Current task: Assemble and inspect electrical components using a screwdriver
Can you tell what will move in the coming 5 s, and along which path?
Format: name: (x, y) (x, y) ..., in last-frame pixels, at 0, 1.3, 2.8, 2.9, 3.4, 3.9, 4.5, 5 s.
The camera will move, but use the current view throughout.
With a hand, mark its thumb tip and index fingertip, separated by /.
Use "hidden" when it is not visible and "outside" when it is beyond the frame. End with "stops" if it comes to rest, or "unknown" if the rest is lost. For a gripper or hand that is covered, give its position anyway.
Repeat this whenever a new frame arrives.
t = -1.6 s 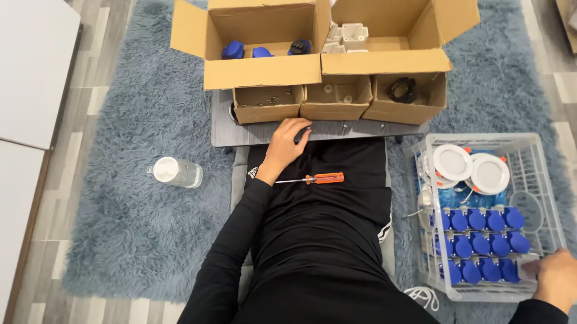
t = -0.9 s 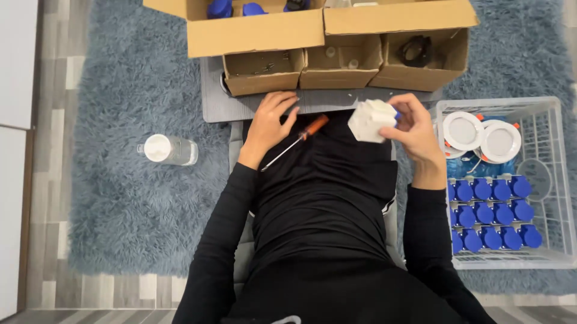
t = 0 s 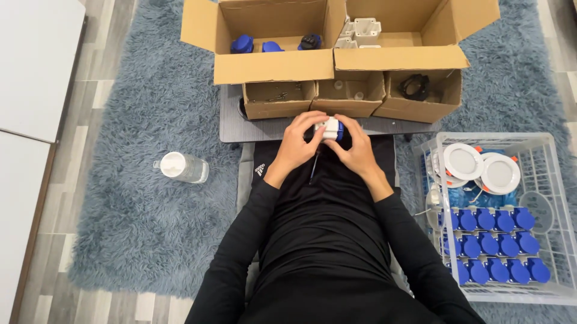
left hand: (324, 128)/(329, 118) (331, 130)/(328, 118) (331, 128)/(331, 120) (331, 129)/(331, 122) (332, 127)/(328, 110) (334, 126)/(337, 118) (333, 158)/(330, 157) (314, 174)/(312, 164)
right hand: (324, 141)/(336, 116) (322, 142)/(336, 115) (323, 142)/(337, 116) (323, 142)/(337, 116) (323, 143)/(336, 115) (321, 142)/(336, 116) (326, 142)/(337, 117) (325, 143)/(352, 113)

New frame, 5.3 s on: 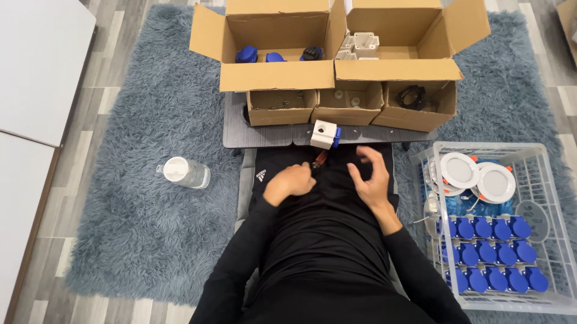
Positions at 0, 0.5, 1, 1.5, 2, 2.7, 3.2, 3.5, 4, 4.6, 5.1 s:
orange-handled screwdriver: (315, 166) (339, 187) (397, 167) (392, 159) (389, 162) (389, 160) (389, 160) (389, 161) stops
left hand: (310, 180)/(303, 172) (311, 196)/(313, 191) (335, 154)/(336, 127) (339, 145)/(341, 126) (338, 147)/(338, 129) (334, 149)/(337, 129) (333, 148)/(337, 129) (334, 148)/(338, 129) (338, 149)/(338, 130) stops
right hand: (349, 163)/(361, 147) (360, 189)/(354, 180) (433, 171)/(427, 166) (426, 161)/(420, 157) (423, 161)/(413, 160) (413, 162)/(414, 152) (415, 159)/(413, 152) (415, 156)/(405, 158) (414, 165)/(411, 159) (420, 158)/(417, 156) (424, 154)/(414, 154)

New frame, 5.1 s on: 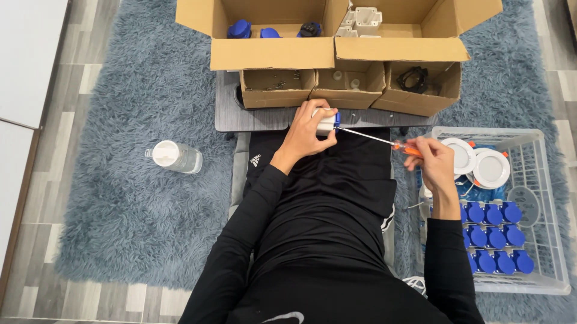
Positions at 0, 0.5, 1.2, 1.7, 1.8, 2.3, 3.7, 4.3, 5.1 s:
right hand: (422, 137)/(412, 138) (412, 149)/(417, 139) (414, 139)/(417, 129) (413, 141)/(413, 132) (412, 143)/(412, 133) (409, 147)/(413, 132) (413, 135)/(410, 132) (413, 138)/(415, 128) (413, 143)/(412, 132)

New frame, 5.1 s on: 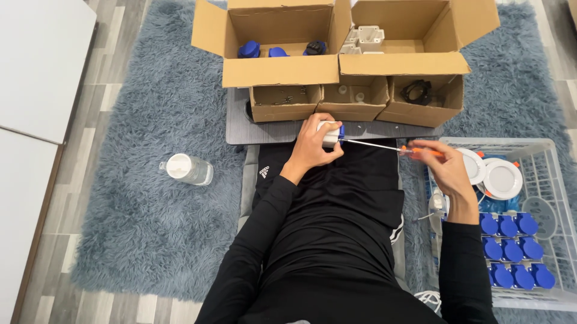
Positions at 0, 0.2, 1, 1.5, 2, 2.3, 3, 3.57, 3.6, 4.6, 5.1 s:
left hand: (339, 144)/(340, 124) (340, 143)/(341, 123) (337, 143)/(338, 122) (337, 142)/(338, 122) (337, 143)/(338, 123) (337, 142)/(338, 122) (348, 137)/(346, 130) (308, 90)/(298, 95) (309, 90)/(297, 95) (335, 147)/(343, 131) (349, 145)/(343, 135)
right hand: (419, 153)/(418, 142) (426, 143)/(421, 141) (425, 154)/(430, 140) (426, 149)/(424, 143) (424, 146)/(418, 147) (424, 155)/(423, 147) (430, 156)/(430, 150) (432, 155)/(433, 149) (432, 155)/(433, 148) (435, 151)/(432, 148) (438, 149)/(433, 146)

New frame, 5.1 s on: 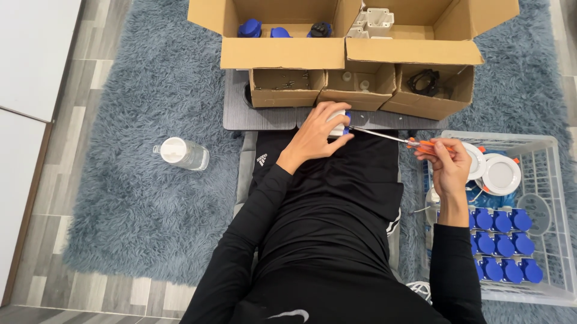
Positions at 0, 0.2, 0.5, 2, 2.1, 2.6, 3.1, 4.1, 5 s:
left hand: (351, 136)/(346, 125) (347, 129)/(346, 126) (346, 129)/(345, 126) (350, 124)/(348, 119) stops
right hand: (442, 143)/(437, 140) (440, 143)/(435, 138) (440, 142)/(434, 139) (429, 144)/(427, 139) (429, 147)/(428, 140) (430, 144)/(428, 138) (435, 140)/(426, 139) (426, 151)/(436, 135) (435, 139)/(427, 138)

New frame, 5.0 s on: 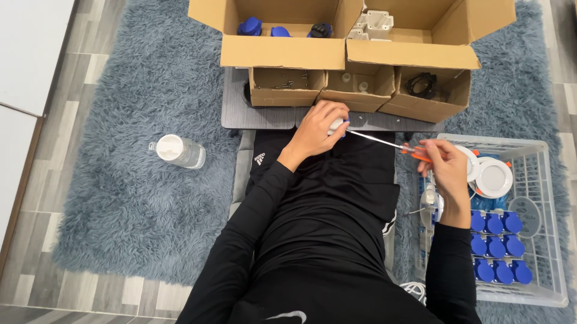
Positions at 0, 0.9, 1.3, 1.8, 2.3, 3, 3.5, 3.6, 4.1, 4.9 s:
orange-handled screwdriver: (399, 147) (402, 144) (401, 146) (401, 144) (403, 144) (411, 141) (408, 140) (407, 138) (406, 140) (404, 143)
left hand: (348, 124)/(349, 118) (340, 131)/(348, 111) (340, 130)/(349, 113) (340, 131)/(347, 115) (341, 130)/(347, 115) (337, 108)/(337, 104) (337, 127)/(333, 105) (342, 131)/(339, 104) (344, 134)/(351, 110) (349, 130)/(349, 123)
right hand: (431, 141)/(423, 139) (426, 149)/(426, 143) (428, 146)/(424, 144) (422, 159)/(429, 150) (432, 149)/(432, 146) (443, 151)/(443, 149) (436, 154)/(438, 148) (436, 153)/(437, 146) (444, 146)/(439, 141) (443, 147)/(439, 143)

